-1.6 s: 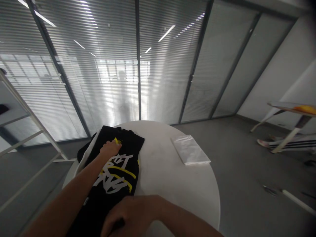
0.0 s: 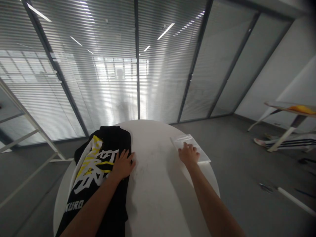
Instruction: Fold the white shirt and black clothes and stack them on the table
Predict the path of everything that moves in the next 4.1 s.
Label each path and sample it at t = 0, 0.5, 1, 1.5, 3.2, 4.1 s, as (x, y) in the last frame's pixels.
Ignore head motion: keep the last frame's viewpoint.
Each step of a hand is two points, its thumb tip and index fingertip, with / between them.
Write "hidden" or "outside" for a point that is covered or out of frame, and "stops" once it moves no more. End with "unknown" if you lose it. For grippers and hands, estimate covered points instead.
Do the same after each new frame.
white garment: (191, 149) (170, 151) (148, 154) (157, 175) (99, 180) (96, 182)
left hand: (135, 161)/(134, 152) (147, 159)/(146, 149) (128, 148)/(132, 147) (146, 139)/(153, 131) (103, 150)/(99, 143) (146, 173)/(143, 161)
right hand: (181, 149)/(184, 145) (179, 132)/(175, 134) (168, 137)/(166, 141) (146, 168)/(152, 137) (131, 137)/(131, 137) (166, 170)/(167, 158)

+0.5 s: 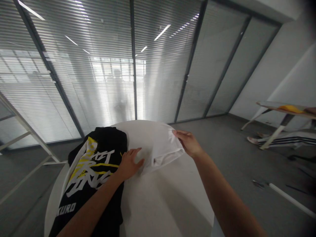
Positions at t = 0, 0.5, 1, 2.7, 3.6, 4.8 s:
white garment: (164, 150) (142, 153) (148, 175) (94, 181) (91, 183) (91, 183)
left hand: (143, 159)/(142, 149) (122, 148)/(127, 147) (139, 139)/(146, 130) (98, 151)/(93, 144) (142, 173)/(139, 160) unknown
right hand: (174, 131)/(170, 134) (162, 136)/(161, 141) (139, 167)/(146, 137) (127, 137)/(127, 137) (162, 170)/(163, 158) unknown

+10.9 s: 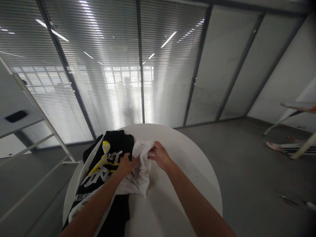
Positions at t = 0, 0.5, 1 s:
white garment: (136, 172) (143, 159) (147, 178)
right hand: (153, 144)/(152, 145) (178, 131)/(173, 132) (179, 155)/(178, 157)

